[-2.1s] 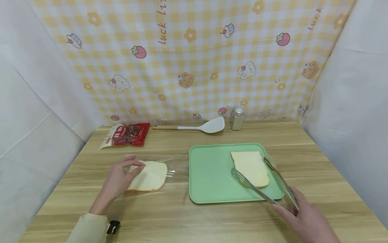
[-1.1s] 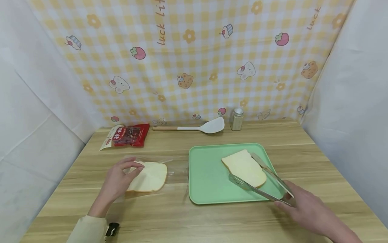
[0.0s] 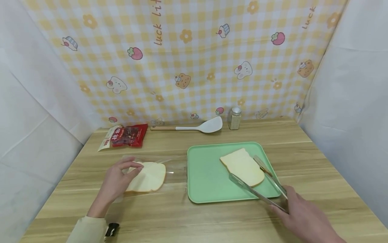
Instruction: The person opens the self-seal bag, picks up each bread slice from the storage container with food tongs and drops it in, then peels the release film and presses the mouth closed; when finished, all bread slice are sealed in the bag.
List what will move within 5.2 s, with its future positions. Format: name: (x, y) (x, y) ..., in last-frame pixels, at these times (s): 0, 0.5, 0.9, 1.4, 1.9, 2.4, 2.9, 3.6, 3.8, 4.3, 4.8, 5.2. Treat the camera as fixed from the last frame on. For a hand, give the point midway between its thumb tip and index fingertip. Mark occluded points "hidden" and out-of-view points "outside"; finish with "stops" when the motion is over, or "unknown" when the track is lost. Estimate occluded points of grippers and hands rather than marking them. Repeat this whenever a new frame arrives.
metal food tongs: (264, 185) (264, 185) (263, 185) (263, 186) (262, 188) (259, 188) (246, 183) (225, 183) (222, 184) (218, 183) (217, 174) (214, 171)
white bread slice: (243, 167) (242, 167) (241, 167) (241, 167) (238, 166) (234, 168) (218, 166) (196, 173) (194, 175) (188, 178) (185, 174) (183, 173)
right hand: (275, 198) (273, 201) (274, 204) (274, 205) (272, 207) (271, 206) (259, 198) (239, 192) (237, 191) (233, 189) (229, 180) (225, 175)

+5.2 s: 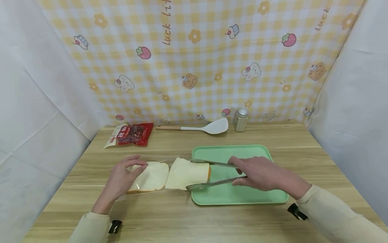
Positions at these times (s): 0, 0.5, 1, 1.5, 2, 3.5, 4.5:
metal food tongs: (219, 173) (216, 172) (212, 172) stops
white bread slice: (187, 174) (185, 175) (181, 176) (180, 177) (181, 177) (177, 174) (177, 176)
left hand: (143, 168) (142, 167) (146, 167) (153, 165) (157, 163) (155, 158) (155, 156)
right hand: (231, 178) (226, 175) (223, 176) (222, 176) (223, 177) stops

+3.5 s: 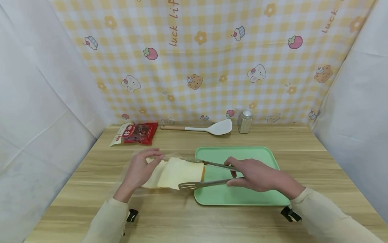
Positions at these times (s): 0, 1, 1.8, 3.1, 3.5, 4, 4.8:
metal food tongs: (214, 173) (215, 174) (219, 176) (203, 173) (195, 177) (188, 175) (181, 174)
white bread slice: (181, 173) (181, 175) (184, 176) (173, 173) (165, 175) (159, 173) (154, 172)
right hand: (225, 179) (227, 179) (232, 181) (215, 178) (206, 182) (196, 180) (188, 177)

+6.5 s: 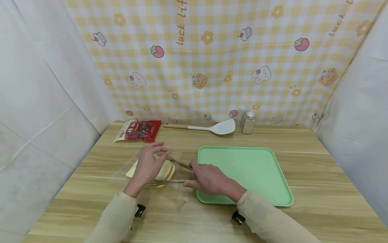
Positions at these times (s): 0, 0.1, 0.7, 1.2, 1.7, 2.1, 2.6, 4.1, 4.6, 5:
metal food tongs: (179, 173) (179, 174) (183, 176) (202, 177) (221, 171) (262, 163) (320, 172) (323, 185) (325, 192) (325, 192)
white bread slice: (152, 169) (152, 169) (155, 168) (155, 168) (155, 168) (155, 168) (155, 168) (152, 167) (149, 161) (157, 160)
white bread slice: (155, 175) (155, 175) (155, 175) (155, 175) (155, 175) (155, 175) (155, 175) (158, 168) (156, 159) (162, 156)
clear self-seal plastic bag: (156, 173) (156, 174) (157, 173) (158, 172) (160, 170) (161, 169) (164, 169) (158, 167) (150, 161) (159, 156)
left hand: (166, 153) (166, 153) (167, 153) (166, 153) (167, 153) (170, 151) (174, 150) (161, 145) (149, 133) (144, 131)
right hand: (185, 180) (186, 180) (188, 180) (206, 180) (225, 175) (263, 165) (328, 178) (331, 190) (293, 165) (205, 155)

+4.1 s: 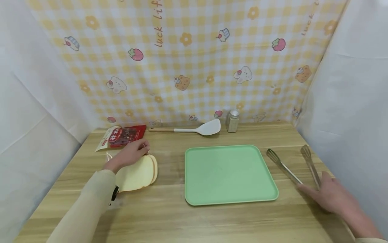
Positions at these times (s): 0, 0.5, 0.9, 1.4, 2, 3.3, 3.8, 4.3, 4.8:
white bread slice: (136, 173) (133, 167) (140, 165) (139, 165) (143, 170) (142, 171) (141, 173) (140, 176) (142, 177)
white bread slice: (141, 173) (138, 164) (145, 160) (140, 155) (136, 161) (127, 164) (126, 169) (125, 173) (127, 172)
clear self-seal plastic bag: (143, 173) (134, 167) (143, 161) (142, 158) (143, 157) (143, 157) (141, 160) stops
left hand: (146, 150) (132, 138) (126, 136) (113, 143) (111, 154) (103, 137) (104, 139) (101, 144) (106, 145)
right hand: (312, 180) (275, 160) (190, 157) (166, 141) (162, 141) (160, 127) (97, 143) (97, 143) (102, 143)

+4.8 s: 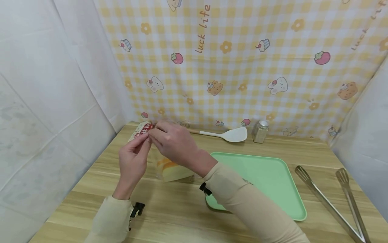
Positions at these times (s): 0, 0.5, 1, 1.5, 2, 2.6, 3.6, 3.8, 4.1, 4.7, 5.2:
left hand: (147, 137) (150, 137) (150, 137) (152, 138) (155, 140) (157, 140) (151, 140) (152, 140) (153, 141) (156, 141) (152, 140)
right hand: (145, 134) (149, 136) (150, 136) (150, 138) (153, 136) (158, 135) (153, 141) (152, 139) (152, 139) (155, 137) (169, 125)

